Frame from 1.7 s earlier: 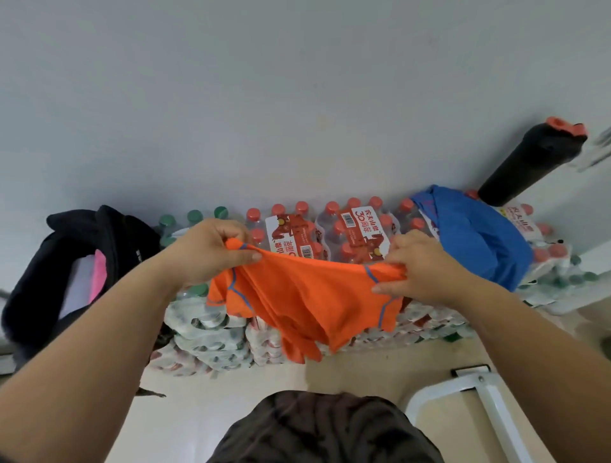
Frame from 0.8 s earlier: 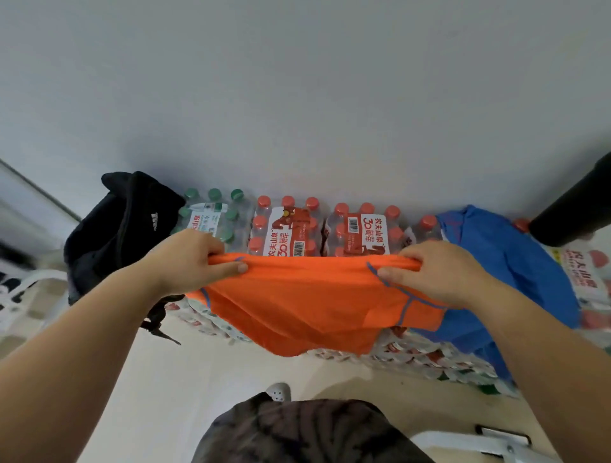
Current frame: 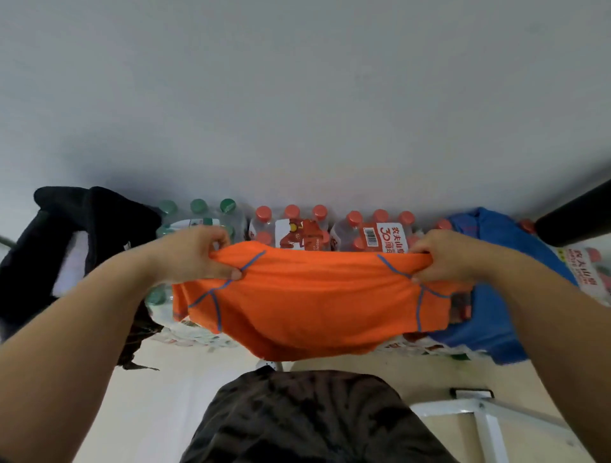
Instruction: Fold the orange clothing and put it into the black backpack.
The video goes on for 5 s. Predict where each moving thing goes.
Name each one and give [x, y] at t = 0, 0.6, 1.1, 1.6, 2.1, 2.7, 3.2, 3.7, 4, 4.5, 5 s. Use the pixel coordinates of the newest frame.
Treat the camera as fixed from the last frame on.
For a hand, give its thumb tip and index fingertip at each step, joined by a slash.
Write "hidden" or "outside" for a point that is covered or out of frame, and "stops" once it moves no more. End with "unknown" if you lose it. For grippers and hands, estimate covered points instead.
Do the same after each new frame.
orange T-shirt with blue seams: [313, 296] [313, 270] [296, 258] [316, 249] [308, 250] [296, 264] [318, 261] [317, 258] [320, 259] [339, 255] [337, 253]
left hand: [240, 277]/[223, 260] [275, 238]/[270, 226] [388, 282]/[381, 232] [407, 276]/[387, 216] [395, 289]/[371, 221] [220, 242]/[204, 217] [203, 244]/[195, 245] [197, 249]/[186, 253] [209, 222]/[215, 224] [226, 222]/[231, 228] [217, 224]/[225, 225]
right hand: [414, 282]/[417, 272] [385, 230]/[392, 219] [417, 259]/[428, 250] [437, 242]/[429, 229] [387, 230]/[401, 191] [307, 254]/[325, 212] [248, 270]/[264, 227] [248, 266]/[264, 226] [252, 256]/[268, 222] [270, 267]/[272, 231] [266, 268]/[271, 230]

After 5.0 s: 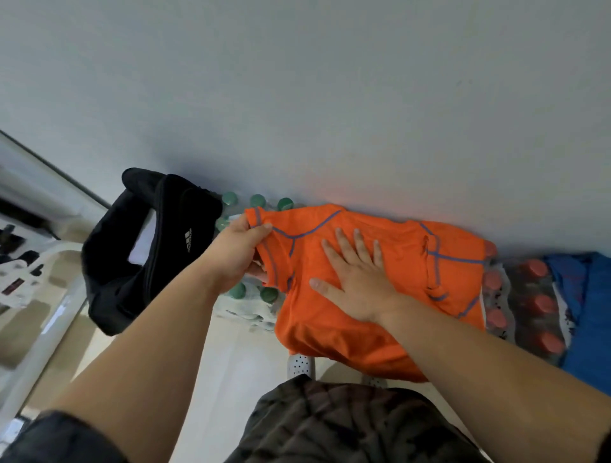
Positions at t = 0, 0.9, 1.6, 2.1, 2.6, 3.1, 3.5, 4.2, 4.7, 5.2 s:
orange T-shirt with blue seams: [393, 279] [382, 292] [387, 293] [395, 294] [403, 285] [391, 306] [386, 306] [389, 303] [398, 289] [393, 306]
left hand: [270, 226]/[278, 228] [333, 238]/[311, 216] [324, 226]/[320, 216] [328, 217]/[325, 210] [338, 196]/[337, 191] [315, 276]/[321, 277] [335, 247]/[339, 216] [326, 231]/[329, 227] [324, 204]/[334, 196] [316, 256]/[315, 251]
right hand: [313, 281]/[324, 238] [444, 251]/[464, 245] [473, 252]/[481, 251] [497, 249]/[499, 248] [510, 227]/[518, 230] [485, 294]/[483, 303] [446, 289]/[452, 237] [475, 270]/[477, 264] [506, 241]/[507, 237] [483, 288]/[481, 288]

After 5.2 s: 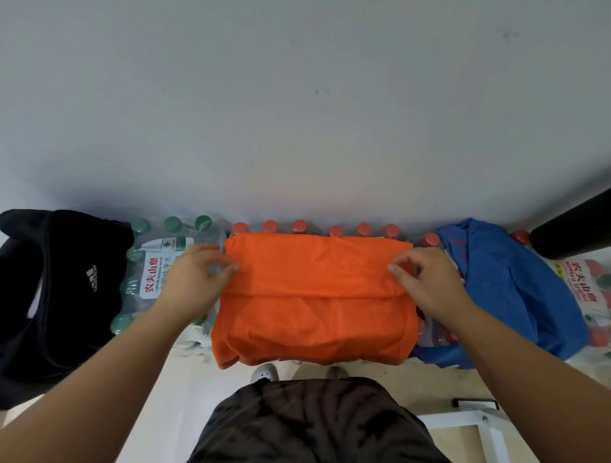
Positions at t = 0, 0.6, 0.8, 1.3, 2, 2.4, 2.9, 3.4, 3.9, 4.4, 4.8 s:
orange T-shirt with blue seams: [317, 299] [318, 300] [316, 296] [320, 269] [318, 278] [318, 279] [316, 279] [319, 261] [316, 278] [321, 276] [315, 277]
left hand: [238, 267]/[236, 263] [248, 254]/[250, 247] [246, 246]/[250, 243] [237, 241]/[244, 234] [255, 257]/[244, 255] [278, 286]/[257, 247] [256, 272]/[253, 238] [242, 246]/[243, 244] [253, 295]/[236, 296] [250, 291]/[246, 264] [248, 290]/[256, 246]
right hand: [388, 265]/[389, 266] [375, 267]/[380, 252] [377, 256]/[385, 248] [393, 245]/[394, 238] [372, 253]/[383, 251] [357, 279]/[378, 242] [371, 268]/[367, 233] [396, 252]/[395, 246] [393, 290]/[401, 290] [315, 301]/[328, 260] [313, 297]/[332, 256]

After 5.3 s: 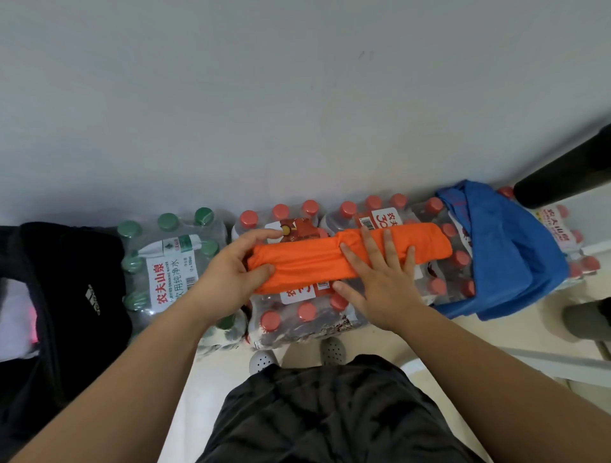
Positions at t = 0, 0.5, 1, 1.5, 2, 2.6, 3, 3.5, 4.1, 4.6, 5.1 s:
orange T-shirt with blue seams: [342, 256] [384, 243] [411, 235] [436, 235] [416, 234] [405, 238] [409, 241] [392, 232] [439, 228] [419, 233] [428, 226]
left hand: [273, 267]/[282, 237] [354, 233]/[369, 207] [457, 235]/[443, 222] [432, 243]/[417, 215] [427, 258]/[413, 222] [391, 239]/[357, 236] [393, 239]/[380, 232] [370, 234]/[368, 223] [437, 238]/[436, 218] [412, 241]/[403, 214] [421, 236]/[411, 198]
right hand: [338, 282]/[345, 241] [392, 257]/[381, 236] [490, 250]/[462, 217] [470, 264]/[442, 223] [443, 276]/[424, 229] [439, 264]/[415, 229] [430, 273]/[415, 233] [403, 278]/[384, 234] [450, 236]/[433, 201] [446, 258]/[414, 226] [454, 243]/[432, 213]

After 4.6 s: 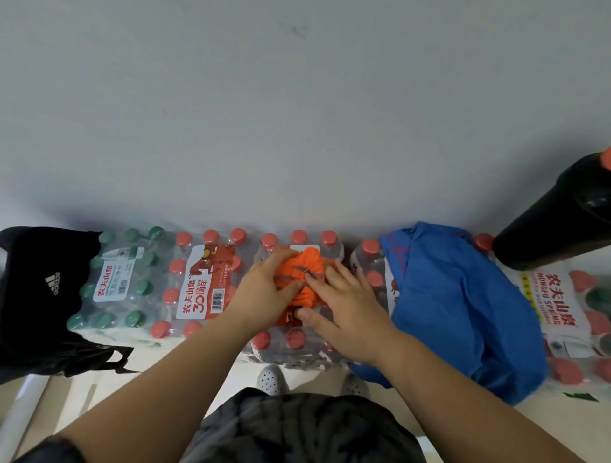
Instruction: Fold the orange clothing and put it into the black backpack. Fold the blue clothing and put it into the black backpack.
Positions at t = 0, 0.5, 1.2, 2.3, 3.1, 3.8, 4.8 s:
orange T-shirt with blue seams: [304, 275] [274, 270] outside outside [26, 269] [42, 260] outside
left hand: [301, 282]/[299, 252] [287, 278]/[279, 237] outside [2, 275]/[5, 260] [55, 299]/[69, 271] [75, 285]/[86, 255] [50, 332]/[80, 302]
right hand: [299, 307]/[304, 267] [280, 292]/[280, 256] [27, 290]/[5, 279] [4, 302]/[18, 251] outside/[19, 254] [0, 293]/[24, 250] [145, 345]/[164, 308]

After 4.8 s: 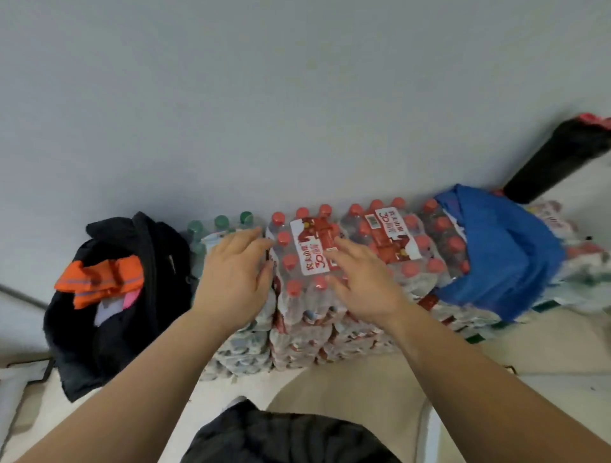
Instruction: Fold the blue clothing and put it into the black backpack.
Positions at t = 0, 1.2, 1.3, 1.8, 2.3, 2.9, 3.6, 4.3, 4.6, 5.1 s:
blue shirt with pink seams: [501, 250] [501, 250] [501, 250] [492, 236] [452, 242] [384, 270] [368, 281] [328, 272] [314, 270] [335, 293]
left hand: [267, 264]/[269, 245] [471, 222]/[469, 203] [475, 222]/[463, 207] [456, 225]/[468, 220] [422, 250]/[444, 237] [353, 262]/[370, 246] [335, 247]/[334, 253] [327, 200]/[312, 204] [273, 219]/[257, 222] [306, 261]/[297, 232]
right hand: [328, 275]/[325, 250] [485, 248]/[487, 230] [487, 246]/[488, 230] [488, 255]/[478, 244] [468, 221]/[466, 202] [415, 243]/[406, 206] [424, 265]/[420, 255] [350, 260]/[354, 259] [366, 243]/[361, 247] [347, 234]/[339, 237]

